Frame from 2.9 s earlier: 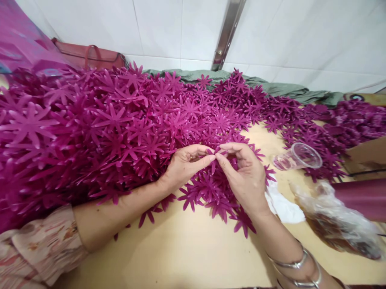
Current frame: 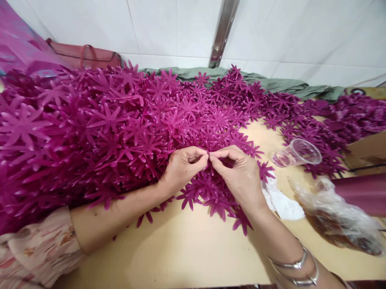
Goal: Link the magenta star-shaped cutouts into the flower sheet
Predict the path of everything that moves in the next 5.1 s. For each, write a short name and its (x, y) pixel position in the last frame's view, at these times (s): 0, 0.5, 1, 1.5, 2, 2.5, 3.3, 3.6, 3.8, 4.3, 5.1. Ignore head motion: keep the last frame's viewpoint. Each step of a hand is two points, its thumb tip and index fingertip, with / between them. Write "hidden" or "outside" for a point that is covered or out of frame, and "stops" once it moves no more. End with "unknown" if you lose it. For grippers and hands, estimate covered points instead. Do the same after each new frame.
magenta star-shaped cutout: (209, 155) (207, 155) (208, 155) (208, 155) (209, 157) (210, 157) (210, 157) (208, 157) (212, 155) (215, 152) (217, 154)
left hand: (210, 159)/(210, 159) (208, 157)/(205, 161) (209, 157)/(210, 160) (207, 155)/(208, 160) (208, 159)/(209, 161) (210, 157)/(209, 160) (206, 150)/(202, 151) (205, 148)/(202, 151) (210, 150)/(207, 146) (216, 158)/(214, 157) (214, 157)/(214, 156)
right hand: (212, 157)/(210, 156) (209, 157)/(208, 156) (210, 156)/(210, 155) (209, 157)/(209, 154) (212, 158)/(211, 156) (212, 156)/(212, 156) (222, 147)/(222, 139) (211, 155)/(209, 148) (216, 152)/(214, 152) (220, 149)/(219, 157) (222, 148)/(224, 162)

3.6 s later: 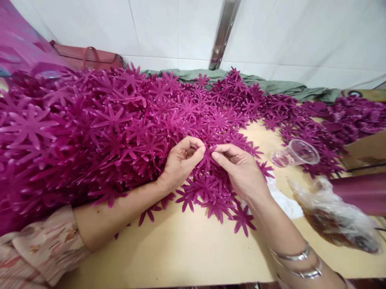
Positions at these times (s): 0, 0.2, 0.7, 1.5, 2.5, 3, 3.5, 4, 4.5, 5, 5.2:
magenta star-shaped cutout: (208, 157) (212, 155) (215, 152) (217, 154) (217, 151) (215, 150) (244, 141) hidden hidden hidden hidden
left hand: (206, 148)/(202, 151) (210, 150)/(207, 147) (217, 158)/(214, 157) (214, 156)/(215, 155) (212, 155)/(207, 139) (211, 153)/(210, 151) (203, 144)/(200, 144) (201, 140)/(197, 138) (227, 197)/(237, 187) (201, 159)/(211, 145) (191, 153)/(200, 139)
right hand: (212, 155)/(210, 148) (216, 152)/(214, 152) (220, 149)/(219, 157) (222, 148)/(224, 162) (222, 148)/(222, 154) (218, 151)/(223, 160) (251, 137)/(247, 147) (240, 138)/(229, 142) (254, 136)/(254, 135) (229, 153)/(223, 143) (209, 162)/(199, 151)

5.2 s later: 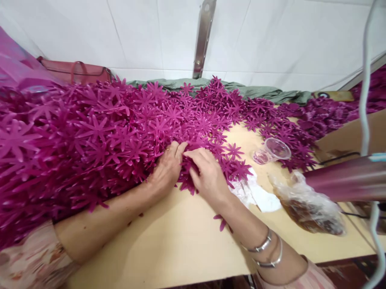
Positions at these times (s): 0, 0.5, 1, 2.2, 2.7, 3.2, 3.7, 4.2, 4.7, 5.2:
magenta eight-petal cutout: (226, 218) (226, 218) (226, 218) (226, 218) (226, 218) (212, 207) (223, 188) hidden hidden hidden
small stack of magenta cutouts: hidden hidden hidden (235, 133) (199, 150) (194, 145) (186, 132) (190, 91) (175, 110) (174, 91)
sheet of linked magenta flowers: (106, 144) (107, 144) (105, 144) (90, 147) stops
left hand: (177, 157)/(186, 143) (187, 164)/(199, 143) (202, 178)/(203, 169) (211, 184)/(208, 151) (195, 160)/(193, 149) (195, 153)/(191, 134) (190, 133)/(189, 138) (188, 101)/(193, 79) (175, 114)/(178, 113) (180, 83)/(180, 96)
right hand: (193, 164)/(184, 154) (220, 143)/(219, 138) (221, 157)/(220, 154) (235, 138)/(242, 127) (203, 155)/(206, 142) (210, 213)/(202, 200) (229, 180)/(227, 177) (204, 167)/(197, 170) (270, 146)/(277, 152) (273, 137)/(270, 148)

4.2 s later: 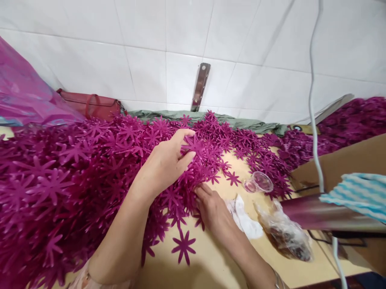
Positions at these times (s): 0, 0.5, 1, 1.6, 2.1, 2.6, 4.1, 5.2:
small stack of magenta cutouts: (193, 146) (181, 156) (181, 145) (187, 139) (191, 143) (197, 145) (204, 144) (188, 179)
left hand: (191, 155)/(195, 136) (180, 160)/(183, 159) (186, 141)/(185, 148) (189, 140)/(188, 149) (192, 141)/(192, 150) (197, 142)/(193, 152) unknown
right hand: (202, 199)/(195, 200) (254, 180)/(260, 183) (255, 176)/(255, 180) (200, 156)/(190, 139) (205, 158)/(195, 142) (197, 151)/(193, 137) (203, 142)/(198, 139) (186, 186)/(188, 167)

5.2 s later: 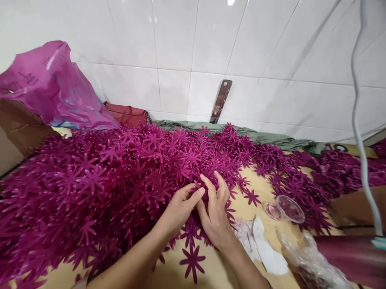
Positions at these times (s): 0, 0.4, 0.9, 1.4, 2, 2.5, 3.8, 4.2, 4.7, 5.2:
left hand: (206, 188)/(211, 187) (199, 187)/(199, 187) (202, 192)/(200, 190) (196, 188)/(193, 190) (197, 188)/(192, 186) (199, 190)/(193, 186) (203, 196)/(201, 190) (203, 193)/(197, 189) stops
right hand: (200, 197)/(204, 177) (203, 196)/(205, 189) (206, 196)/(204, 194) (211, 195)/(207, 193) (235, 182)/(224, 179) (226, 185)/(224, 185) (209, 193)/(207, 193) (234, 185)/(230, 181) (236, 183)/(229, 180) (230, 185)/(230, 187)

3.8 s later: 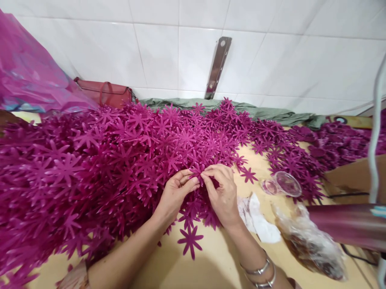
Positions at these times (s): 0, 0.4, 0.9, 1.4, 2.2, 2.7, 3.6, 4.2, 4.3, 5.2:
small stack of magenta cutouts: (198, 173) (197, 173) (196, 172) (196, 172) (197, 174) (197, 173) (194, 171) (190, 171) (192, 170) (197, 173)
left hand: (198, 178)/(196, 172) (197, 175)/(192, 171) (196, 175)/(191, 172) (196, 176)/(191, 172) (199, 178)/(195, 173) (197, 176)/(192, 173) (192, 173)/(191, 170) (188, 172)/(186, 170) (189, 172)/(185, 171) (191, 174)/(188, 174)
right hand: (204, 175)/(202, 175) (231, 164)/(226, 160) (233, 162)/(225, 159) (226, 165)/(226, 166) (203, 177)/(200, 175) (224, 166)/(221, 162) (201, 178)/(200, 167) (194, 186)/(189, 175) (201, 181)/(197, 171) (221, 169)/(218, 167)

